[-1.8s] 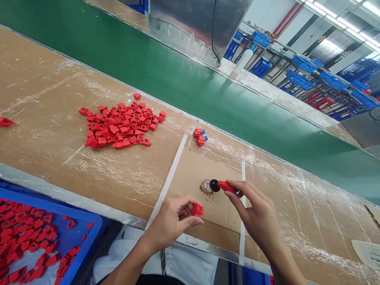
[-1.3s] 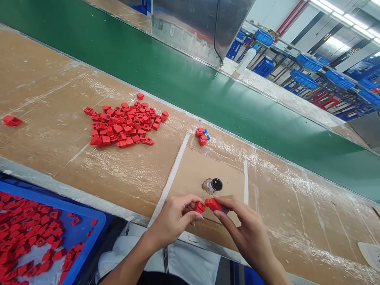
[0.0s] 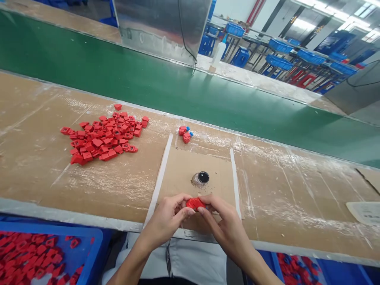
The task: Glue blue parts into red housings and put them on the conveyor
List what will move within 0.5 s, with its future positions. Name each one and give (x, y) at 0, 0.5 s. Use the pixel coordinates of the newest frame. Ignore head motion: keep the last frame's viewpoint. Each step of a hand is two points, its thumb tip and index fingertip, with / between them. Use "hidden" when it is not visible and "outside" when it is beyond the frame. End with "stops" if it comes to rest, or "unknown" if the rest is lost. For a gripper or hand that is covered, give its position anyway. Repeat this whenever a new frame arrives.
left hand: (196, 207)/(198, 205) (195, 210)/(196, 214)

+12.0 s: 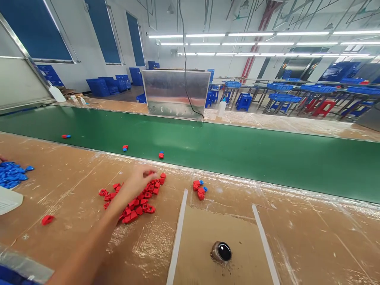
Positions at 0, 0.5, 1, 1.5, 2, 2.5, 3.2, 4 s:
red plastic housing: hidden hidden (168, 254) (202, 260) outside (214, 284) stops
red piece with blue tip: (161, 156) (161, 156) (201, 162) (274, 255) (246, 257) (239, 262) (235, 264) (231, 266)

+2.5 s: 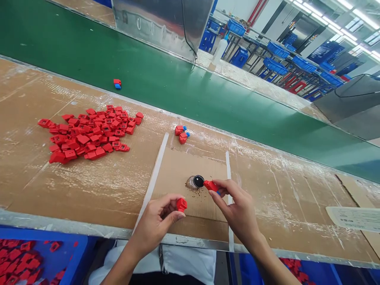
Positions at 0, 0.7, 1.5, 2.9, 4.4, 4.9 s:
red plastic housing: (182, 204) (181, 203) (181, 204) (182, 208) (200, 220) hidden
red piece with blue tip: (212, 186) (209, 187) (204, 189) (185, 212) (220, 239) hidden
left hand: (185, 210)/(185, 203) (185, 209)/(185, 201) (185, 211)/(186, 202) (185, 216)/(189, 205) (172, 214)/(173, 196) (127, 149)/(125, 150)
right hand: (212, 190)/(212, 184) (210, 191)/(210, 185) (210, 192)/(209, 186) (194, 214)/(190, 205) (219, 233)/(211, 221) unknown

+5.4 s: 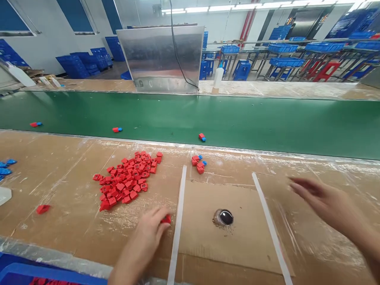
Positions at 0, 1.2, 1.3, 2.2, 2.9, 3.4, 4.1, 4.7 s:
red plastic housing: (166, 219) (212, 250) (217, 252) (213, 255) (215, 258) (215, 258) (214, 255) (215, 258)
red piece with blue tip: (202, 138) (308, 236) (311, 244) (241, 248) (231, 248) (230, 250) (228, 256) outside
left hand: (165, 220)/(171, 221) (215, 248)/(215, 232) (220, 248)/(219, 232) (223, 260)/(218, 250) (227, 264)/(223, 256) (226, 264)/(222, 256) (221, 260)/(224, 251) (224, 263)/(226, 251)

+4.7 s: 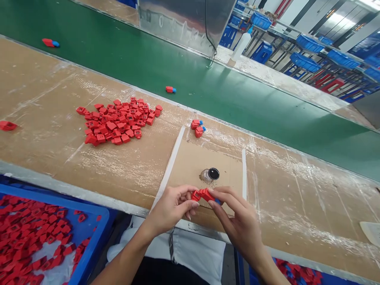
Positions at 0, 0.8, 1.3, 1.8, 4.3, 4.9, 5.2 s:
red piece with blue tip: (209, 196) (201, 202) (207, 197) (203, 203) hidden hidden hidden
red plastic housing: hidden hidden hidden hidden (174, 168) (204, 191) (201, 198)
red piece with blue tip: (170, 89) (170, 89) (170, 89) (170, 89) (218, 108) (263, 170) (259, 182)
left hand: (200, 203)/(203, 196) (196, 206)/(204, 206) (203, 206)/(204, 196) (199, 207)/(201, 209) (174, 165)/(176, 163) (207, 195)/(205, 191) (204, 203)/(203, 197)
right hand: (212, 201)/(206, 193) (206, 207)/(200, 207) (210, 204)/(209, 192) (206, 208)/(203, 211) (219, 111)/(216, 110) (252, 172)/(243, 164) (247, 184)/(236, 174)

